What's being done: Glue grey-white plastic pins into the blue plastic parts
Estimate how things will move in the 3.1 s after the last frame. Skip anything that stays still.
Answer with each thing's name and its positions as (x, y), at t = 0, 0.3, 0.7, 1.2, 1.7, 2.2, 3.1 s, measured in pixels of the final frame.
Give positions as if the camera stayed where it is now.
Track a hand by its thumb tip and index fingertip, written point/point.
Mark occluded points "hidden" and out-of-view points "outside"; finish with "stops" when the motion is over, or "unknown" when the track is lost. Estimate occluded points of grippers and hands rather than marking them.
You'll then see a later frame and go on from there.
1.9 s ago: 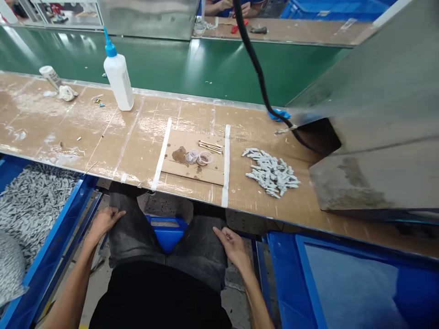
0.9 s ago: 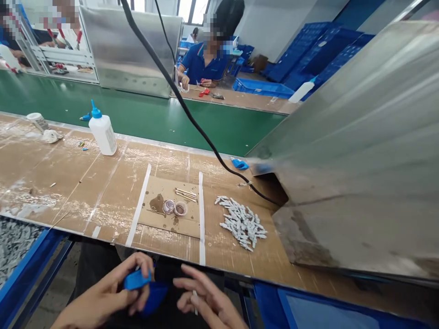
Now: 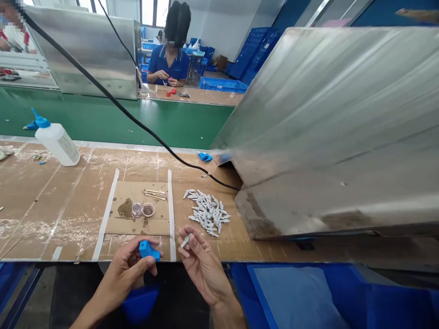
blue plastic part: (149, 250) (143, 255) (127, 265) (131, 252) (121, 247) (120, 246) (125, 247)
grey-white plastic pin: (185, 241) (169, 246) (151, 258) (153, 217) (132, 208) (140, 213) (131, 242)
left hand: (155, 254)/(156, 245) (152, 253)/(151, 262) (140, 261)/(142, 271) (132, 249)/(141, 244) (116, 239)/(128, 246) (117, 240)/(129, 246) (124, 246)/(132, 245)
right hand: (190, 235)/(186, 228) (170, 246)/(171, 230) (150, 262)/(151, 256) (158, 219)/(156, 214) (137, 207)/(130, 204) (145, 213)/(145, 209) (137, 242)/(134, 238)

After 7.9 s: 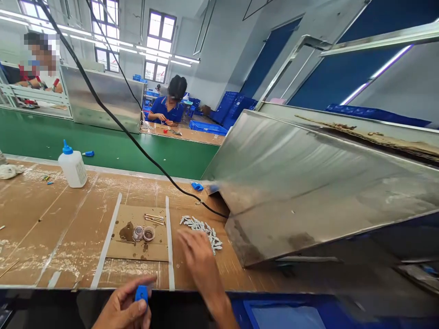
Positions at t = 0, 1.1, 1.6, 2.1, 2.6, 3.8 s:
blue plastic part: (141, 295) (143, 284) (141, 272) (128, 267) (112, 262) (116, 261)
grey-white plastic pin: hidden (158, 278) (172, 254) (155, 238) (138, 231) (135, 262)
left hand: (147, 300)/(153, 282) (145, 282)/(153, 270) (148, 277)/(150, 265) (141, 271)/(147, 266) (124, 262)/(128, 269) (128, 262)/(131, 266)
right hand: (182, 243)/(175, 234) (165, 282)/(157, 276) (176, 254)/(174, 251) (160, 240)/(158, 236) (142, 230)/(139, 228) (140, 262)/(138, 258)

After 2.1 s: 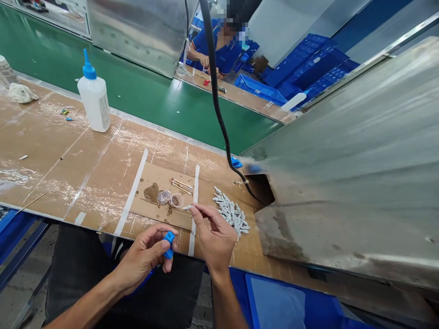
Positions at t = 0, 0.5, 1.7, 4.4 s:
blue plastic part: (169, 245) (144, 230) (150, 231) (124, 81)
grey-white plastic pin: (187, 207) (168, 195) (164, 227) hidden
left hand: (170, 239)/(175, 233) (150, 223)/(152, 230) (155, 225)/(157, 228) (117, 186)/(116, 182)
right hand: (193, 211)/(192, 206) (172, 195)/(170, 192) (170, 229)/(167, 225) unknown

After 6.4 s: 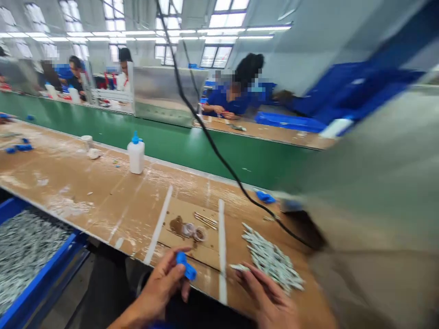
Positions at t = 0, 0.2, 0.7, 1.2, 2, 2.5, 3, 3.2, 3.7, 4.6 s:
blue plastic part: (186, 266) (194, 262) (177, 246) (170, 235) (177, 242) (183, 249) (184, 264) (183, 265) (186, 287) (196, 291)
grey-white plastic pin: hidden (233, 265) (198, 228) (196, 223) (202, 248) (193, 259) (188, 279) (188, 278) (191, 295) (195, 298)
left hand: (184, 265)/(189, 253) (187, 263)/(188, 258) (175, 246)/(183, 247) (172, 241)/(178, 240) (174, 244)/(179, 246) (179, 254)/(183, 253) (177, 279)/(183, 266) (176, 282)/(183, 270) (173, 305)/(186, 287) (178, 305)/(194, 298)

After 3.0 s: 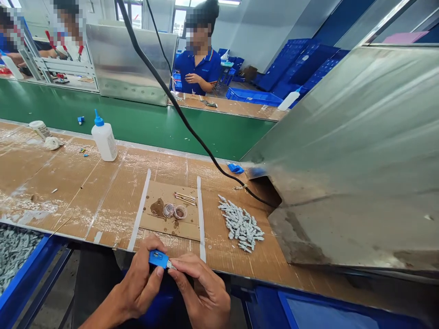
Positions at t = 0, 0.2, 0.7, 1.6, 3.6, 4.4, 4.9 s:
blue plastic part: (158, 259) (159, 260) (166, 277) (178, 285) (121, 130) stops
grey-white plastic pin: (169, 264) (169, 263) (173, 279) (177, 281) hidden hidden hidden
blue plastic part: hidden hidden hidden hidden hidden (172, 250) (172, 260)
left hand: (159, 266)/(164, 251) (159, 268)/(165, 255) (158, 290)/(169, 269) (162, 290)/(176, 279) (127, 206)/(131, 210) (170, 251)/(180, 258) (172, 262)/(178, 246)
right hand: (172, 270)/(169, 266) (173, 270)/(170, 266) (177, 285)/(174, 281) (180, 288)/(179, 282) unknown

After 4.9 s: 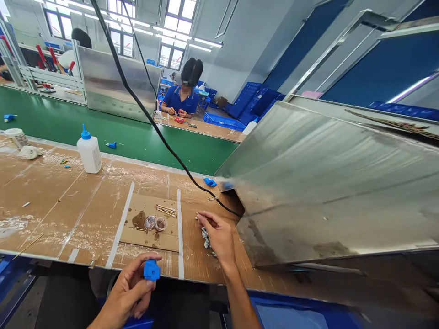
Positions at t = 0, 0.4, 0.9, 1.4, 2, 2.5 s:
blue plastic part: (152, 271) (156, 268) (147, 257) (134, 251) (139, 247) (140, 250)
grey-white plastic pin: (198, 218) (200, 229) (157, 221) (153, 220) (154, 243) (150, 246)
left hand: (151, 273)/(158, 257) (149, 267)/(152, 248) (144, 258)/(149, 247) (131, 247)/(138, 246) (139, 246)/(142, 243) (140, 252)/(144, 248)
right hand: (201, 215)/(198, 214) (201, 232)/(201, 226) (161, 220)/(157, 217) (157, 218)/(152, 215) (159, 242)/(158, 238) (154, 248)/(152, 243)

